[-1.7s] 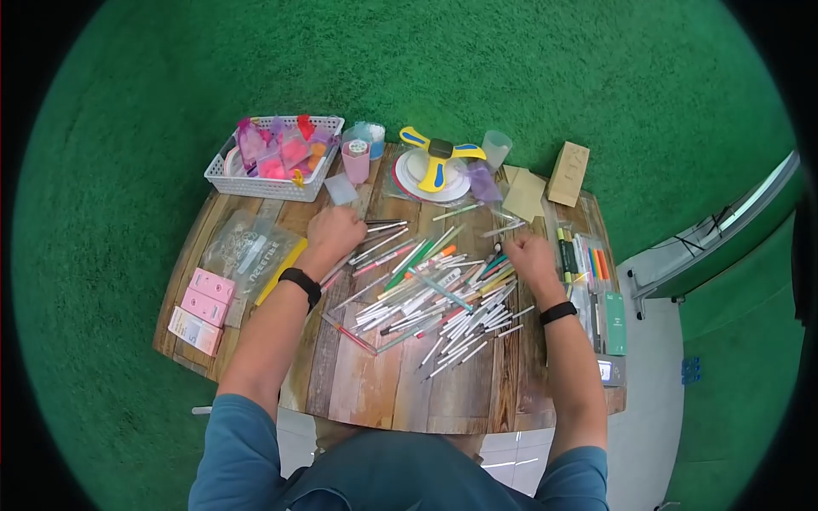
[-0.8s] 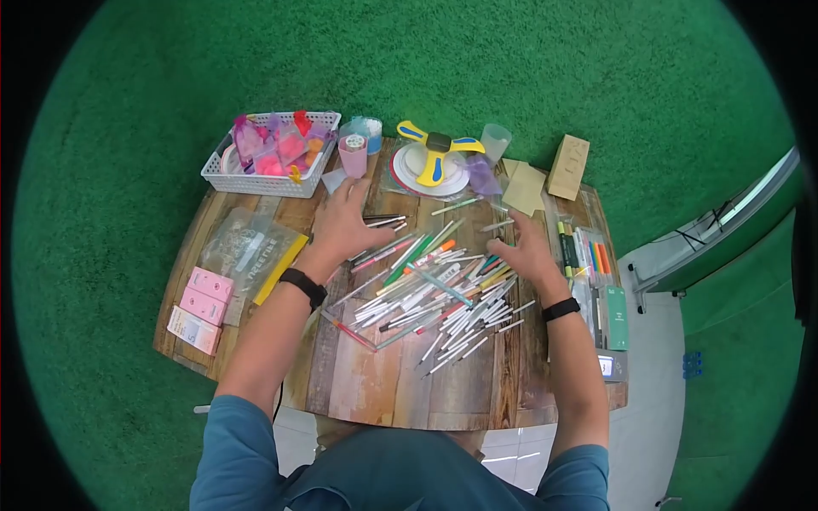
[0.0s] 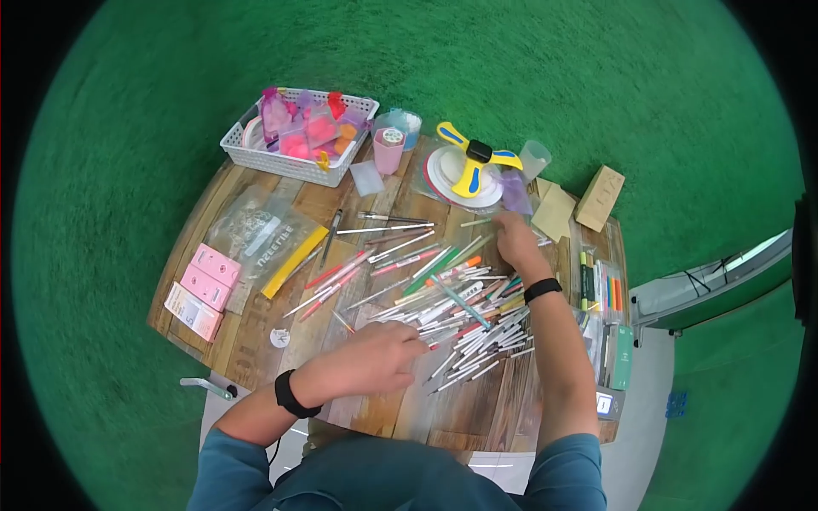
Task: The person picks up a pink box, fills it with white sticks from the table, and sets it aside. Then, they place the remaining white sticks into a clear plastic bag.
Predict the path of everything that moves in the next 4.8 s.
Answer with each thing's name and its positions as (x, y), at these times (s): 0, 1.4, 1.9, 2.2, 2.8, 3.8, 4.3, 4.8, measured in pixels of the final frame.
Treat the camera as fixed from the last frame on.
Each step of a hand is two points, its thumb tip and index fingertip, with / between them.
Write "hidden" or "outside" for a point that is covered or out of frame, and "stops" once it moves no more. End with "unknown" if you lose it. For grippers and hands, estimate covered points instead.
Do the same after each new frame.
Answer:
pink cardboard box: (204, 286) (204, 286) (204, 286) (204, 286) (204, 286) (216, 288) (264, 309) (423, 385)
pale green stick: (481, 221) (462, 253) hidden hidden hidden hidden hidden hidden
left hand: (407, 378)/(422, 350) (397, 369)/(410, 357) (394, 372)/(414, 358) (390, 375)/(407, 358) (269, 299)/(268, 270) (236, 315)/(203, 256) (286, 335)/(261, 273) (413, 405)/(417, 352)
right hand: (502, 229)/(495, 221) (472, 273)/(471, 260) (467, 310)/(466, 296) (469, 325)/(467, 312) (448, 398)/(443, 379) (442, 416)/(436, 399) (432, 418)/(425, 394) (441, 392)/(433, 365)

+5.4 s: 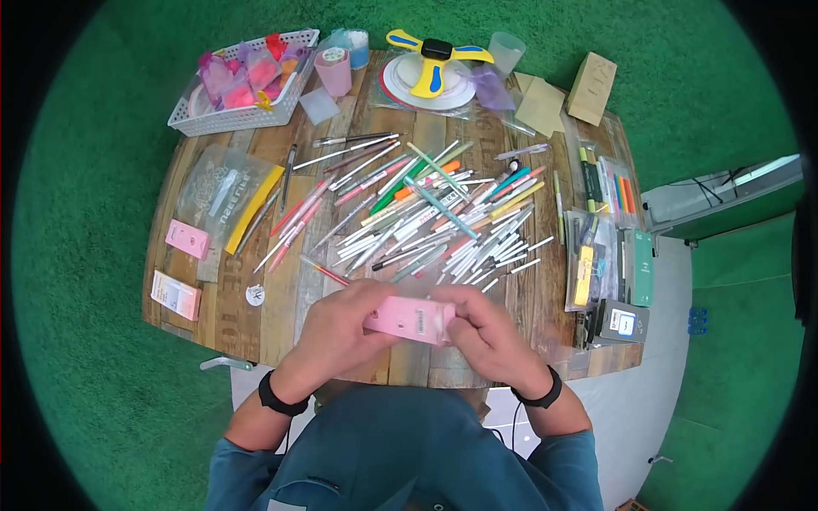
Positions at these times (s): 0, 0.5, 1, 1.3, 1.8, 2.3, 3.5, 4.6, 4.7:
pink cardboard box: (412, 319) (409, 331) (415, 347) (365, 277) (363, 273) (367, 280) (380, 291) (409, 303) (411, 301)
white stick: hidden hidden hidden hidden hidden hidden (507, 304) (485, 306) (482, 311)
left hand: (389, 336)/(392, 291) (394, 348)/(402, 300) (390, 355)/(405, 316) (362, 310)/(355, 257) (364, 311)/(354, 254) (365, 318)/(358, 264) (378, 325)/(368, 274) (393, 315)/(388, 273) (393, 313)/(388, 272)
right hand: (450, 325)/(435, 294) (436, 354)/(431, 318) (463, 337)/(454, 328) (497, 283)/(491, 270) (477, 290)/(471, 279) (464, 293)/(462, 286) (519, 312)/(518, 307) (484, 319)/(512, 284) (482, 323)/(507, 287)

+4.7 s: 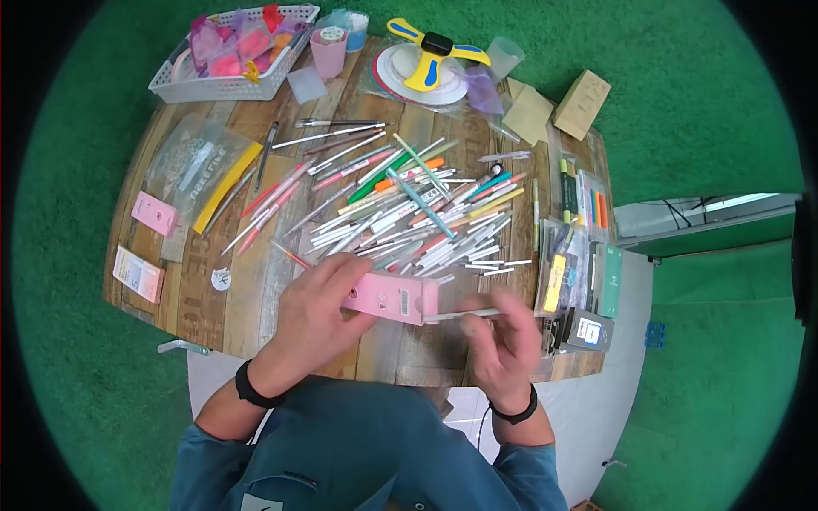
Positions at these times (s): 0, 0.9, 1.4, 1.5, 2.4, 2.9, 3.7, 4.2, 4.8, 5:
pink cardboard box: (389, 298) (387, 300) (383, 296) (373, 284) (357, 272) (354, 271) (352, 272) (352, 277) (357, 288) (363, 289)
white stick: hidden hidden hidden hidden hidden hidden hidden hidden (442, 372) (432, 323)
left hand: (368, 308)/(367, 266) (363, 310)/(373, 267) (363, 314)/(367, 266) (356, 304)/(356, 253) (338, 292)/(333, 241) (335, 293)/(330, 241) (333, 294)/(328, 241) (332, 301)/(329, 249) (339, 309)/(333, 259) (344, 313)/(341, 260)
right hand: (462, 325)/(493, 292) (422, 340)/(426, 324) (424, 361)/(428, 350) (459, 323)/(458, 309) (459, 271)/(456, 263) (468, 285)/(464, 277) (455, 291)/(454, 281) (440, 268)/(442, 269) (457, 383)/(464, 377) (444, 338)/(454, 335)

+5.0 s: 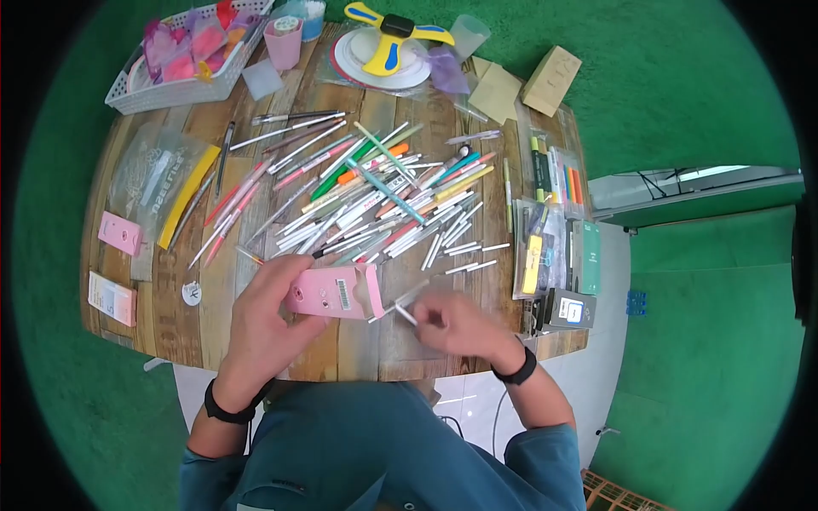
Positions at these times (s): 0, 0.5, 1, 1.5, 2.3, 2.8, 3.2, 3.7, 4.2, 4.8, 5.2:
pink cardboard box: (334, 291) (347, 299) (346, 303) (339, 303) (314, 283) (309, 273) (307, 269) (306, 270) (305, 273) (317, 281) (326, 279)
white stick: (409, 317) (435, 286) (403, 326) hidden hidden hidden hidden hidden hidden hidden hidden
white stick: hidden hidden hidden hidden hidden hidden hidden hidden hidden (414, 232) (386, 295)
left hand: (317, 318)/(307, 263) (326, 313)/(321, 265) (328, 314)/(323, 268) (337, 322)/(326, 261) (307, 308)/(294, 248) (305, 304)/(288, 241) (301, 298)/(286, 238) (300, 300)/(286, 240) (300, 303)/(285, 244) (305, 308)/(292, 253) (308, 293)/(295, 252)
right hand: (422, 332)/(433, 327) (457, 303)/(455, 294) (437, 342)/(431, 340) (402, 361)/(398, 318) (448, 292)/(449, 263) (436, 251)/(426, 237) (446, 246)/(440, 240) (450, 248)/(446, 242) (425, 246)/(427, 247) (432, 241)/(430, 235) (423, 314)/(413, 304)

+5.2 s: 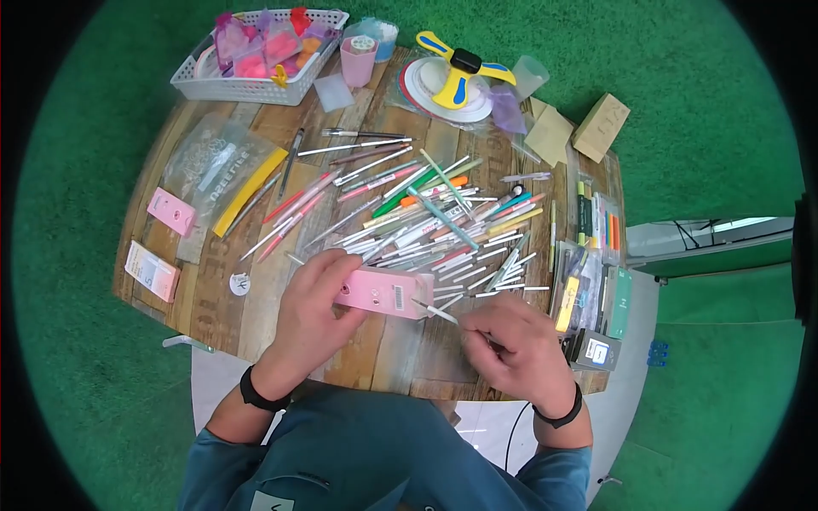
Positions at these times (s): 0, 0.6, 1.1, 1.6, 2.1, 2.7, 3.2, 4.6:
pink cardboard box: (383, 293) (403, 322) (240, 190) (209, 200) (207, 212) (237, 239) (325, 253) (307, 262)
white stick: (265, 240) (265, 240) hidden hidden hidden (302, 224) (369, 266) hidden
white stick: (349, 146) (349, 146) (349, 146) (349, 146) (349, 146) (349, 146) (349, 146) (331, 150)
left hand: (363, 302)/(358, 263) (392, 340)/(393, 289) (255, 239)/(227, 180) (229, 238)/(200, 190) (225, 247)/(198, 202) (236, 262)/(202, 215) (303, 272)/(290, 225) (298, 285)/(285, 235)
right hand: (472, 335)/(467, 325) (434, 334)/(433, 289) (354, 273)/(351, 262) (254, 247)/(256, 248) (263, 241)/(266, 239) (328, 234)/(322, 226) (394, 287)/(390, 270) (341, 134)/(338, 134)

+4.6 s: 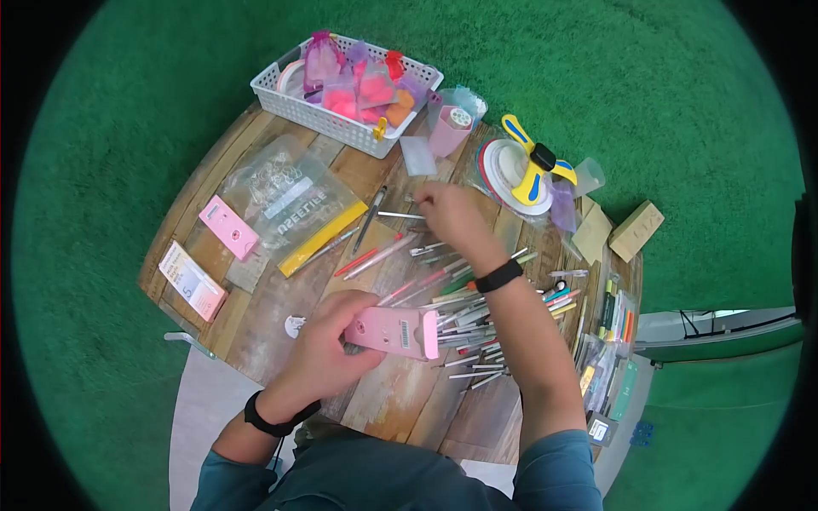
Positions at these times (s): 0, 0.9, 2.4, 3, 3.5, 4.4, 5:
pink cardboard box: (391, 332) (393, 334) (439, 348) (407, 336) (397, 341) (386, 319) (384, 322)
white stick: (409, 216) (440, 180) (477, 354) hidden hidden hidden hidden
left hand: (377, 351)/(374, 302) (379, 355)/(374, 306) (428, 370)/(428, 321) (391, 358)/(389, 309) (390, 368)/(391, 314) (389, 360)/(377, 301) (379, 355)/(369, 299)
right hand: (425, 206)/(421, 203) (448, 203)/(436, 173) (488, 360)/(489, 334) (474, 242)/(470, 239) (523, 307)/(519, 295) (521, 355)/(518, 342) (486, 286)/(485, 277)

